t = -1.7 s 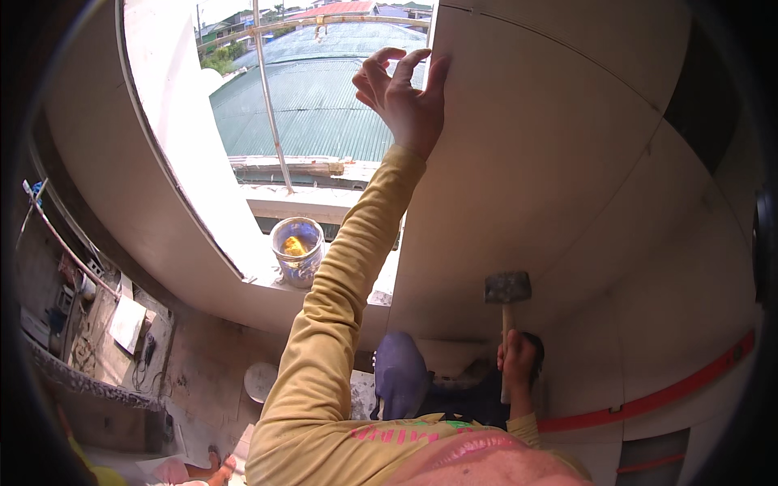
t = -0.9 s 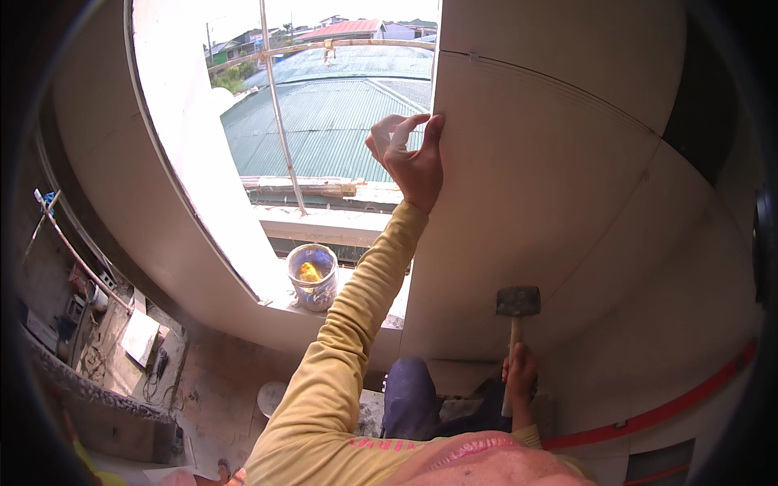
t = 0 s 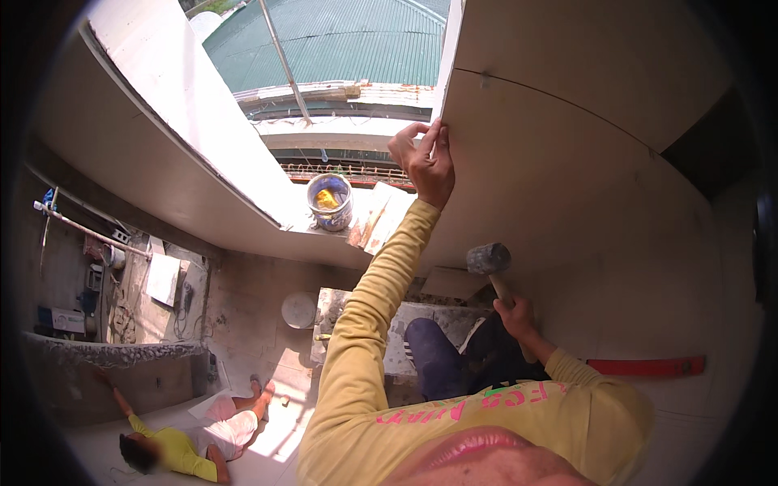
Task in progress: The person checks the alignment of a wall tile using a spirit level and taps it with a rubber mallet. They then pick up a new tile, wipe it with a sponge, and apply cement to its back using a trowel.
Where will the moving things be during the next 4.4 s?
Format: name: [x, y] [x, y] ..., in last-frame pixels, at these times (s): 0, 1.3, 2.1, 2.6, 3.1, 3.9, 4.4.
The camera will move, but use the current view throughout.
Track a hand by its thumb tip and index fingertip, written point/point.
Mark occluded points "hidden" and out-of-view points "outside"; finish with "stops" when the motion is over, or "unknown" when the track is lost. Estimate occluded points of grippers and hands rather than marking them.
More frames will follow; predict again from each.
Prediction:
rubber mallet with wooden handle: [497, 279] [501, 330] [534, 334] [561, 321] [639, 197] [658, 167] [664, 170]
left hand: [448, 132]/[442, 120] [456, 356]/[425, 339] [457, 102]/[432, 68] [445, 99]/[418, 72] [408, 100]/[406, 70] [411, 92]/[409, 94] [412, 93]/[412, 91]
right hand: [497, 302]/[502, 299] [517, 346]/[517, 340] [545, 357]/[546, 352] [563, 336]/[566, 335] [636, 207]/[622, 210] [664, 172]/[635, 182] [663, 172]/[637, 180]

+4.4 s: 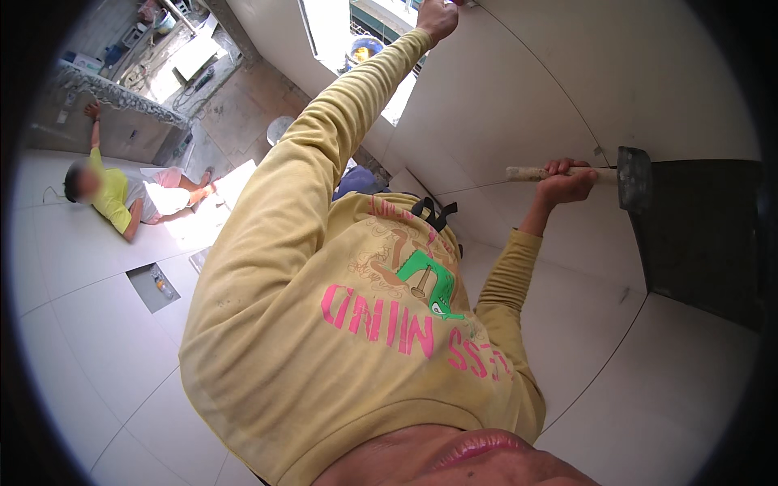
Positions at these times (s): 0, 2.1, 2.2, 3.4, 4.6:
rubber mallet with wooden handle: [603, 176] [594, 161] [590, 161] [412, 261] [406, 274]
left hand: [452, 7]/[456, 8] [448, 13]/[448, 23] [450, 13]/[452, 21] [357, 224]/[353, 215] [456, 13]/outside
right hand: [598, 170]/[573, 166] [588, 162]/[567, 163] [584, 167]/[563, 168] [409, 266]/[416, 279] [400, 285]/[409, 295]

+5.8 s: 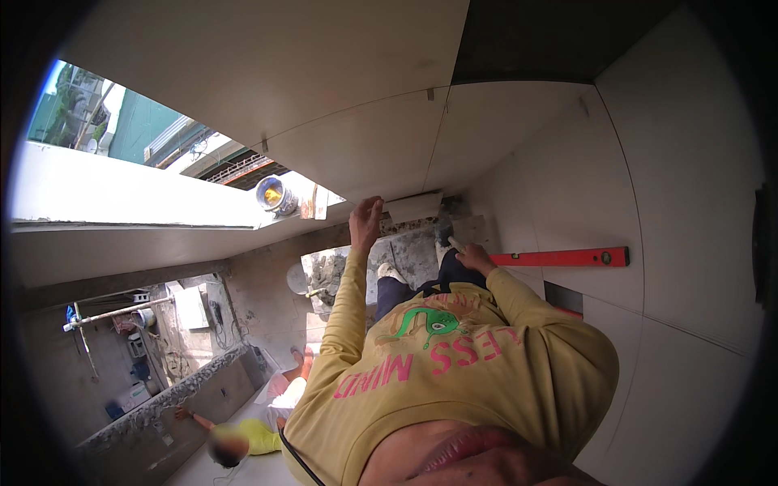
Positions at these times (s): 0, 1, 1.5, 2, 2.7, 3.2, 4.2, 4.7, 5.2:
rubber mallet with wooden handle: [453, 241] [490, 233] [473, 236] [433, 237] [373, 252] [326, 189] [321, 203] stops
left hand: [381, 203]/[380, 200] [434, 104]/[433, 127] [395, 282]/[385, 280] [416, 303]/[408, 311] [426, 315]/[408, 329] [411, 321]/[394, 331] [403, 306]/[392, 322] [406, 296]/[397, 316] [412, 307]/[402, 326]
right hand: [457, 258]/[466, 253] [490, 246]/[497, 241] [477, 256]/[479, 249] [456, 233]/[454, 229] [389, 257]/[390, 251] [332, 197]/[336, 189] [266, 199]/[269, 196] [277, 196]/[280, 193] [267, 189]/[269, 185]

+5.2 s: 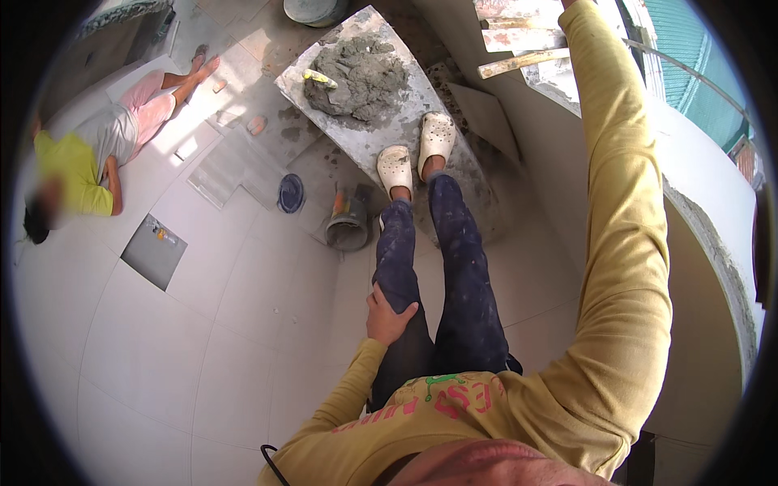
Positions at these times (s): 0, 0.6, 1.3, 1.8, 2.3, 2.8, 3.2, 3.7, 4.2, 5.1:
large beige tile: [487, 122] [487, 122] [488, 115] [478, 114] [480, 112] [487, 132] [519, 197] [490, 280] [455, 238] [389, 206]
left hand: [415, 306]/[373, 285] [406, 301]/[364, 273] [394, 257]/[342, 232] [389, 257]/[319, 245] [391, 260]/[332, 233] [401, 271]/[371, 239] [486, 250]/[470, 233] [444, 333]/[455, 313] [372, 313]/[383, 293] [303, 260]/[314, 233]
right hand: outside [518, 121]/[520, 128] [499, 128]/[509, 124] [493, 129]/[498, 127] [486, 143]/[487, 142] [517, 181]/[519, 174] [554, 286]/[556, 270] [520, 339]/[521, 326] [455, 314]/[457, 307] [426, 288]/[404, 251]

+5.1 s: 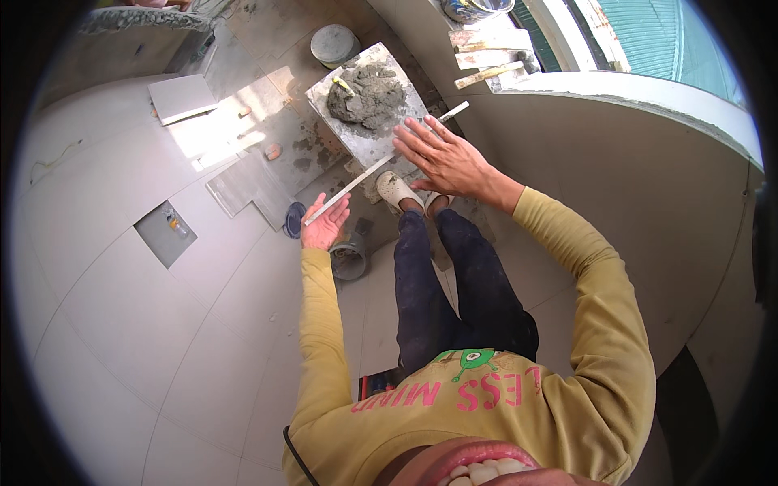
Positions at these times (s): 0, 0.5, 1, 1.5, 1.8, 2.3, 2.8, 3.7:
large beige tile: [387, 162] [382, 159] [389, 157] [392, 164] [404, 174] [423, 200] [425, 200] [429, 208]
left hand: [314, 204]/[326, 190] [311, 206]/[328, 194] [304, 207]/[324, 195] [316, 213]/[325, 199] [334, 227]/[345, 218] [365, 267]/[373, 260] [380, 274]/[383, 267] [383, 282]/[388, 275]
right hand: [413, 183]/[396, 139] [490, 137]/[490, 119] [467, 132]/[467, 118] [455, 129]/[464, 110] [495, 119]/[487, 109] outside outside outside

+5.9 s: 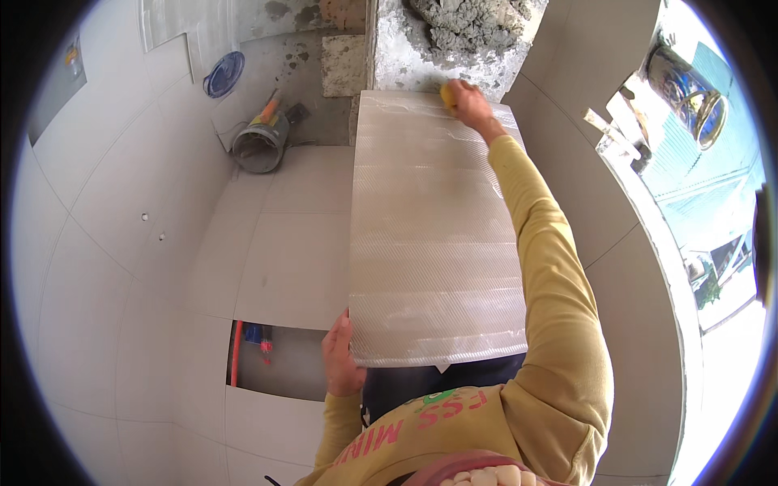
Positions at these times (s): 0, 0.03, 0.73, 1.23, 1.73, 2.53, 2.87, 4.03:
large beige tile: [438, 221] [443, 221] [450, 229] [446, 224] [452, 228] [447, 231] [450, 228] [455, 238]
yellow sponge: [449, 95] [477, 97] [382, 210] [526, 107] [469, 308] [457, 135] [469, 254] [498, 379]
right hand: [452, 103]/[450, 85] [480, 107]/[479, 89] [401, 203]/[380, 190] [529, 114]/[533, 100] [478, 309]/[465, 302] [465, 142]/[461, 128] [480, 265]/[468, 254] [516, 379]/[501, 369]

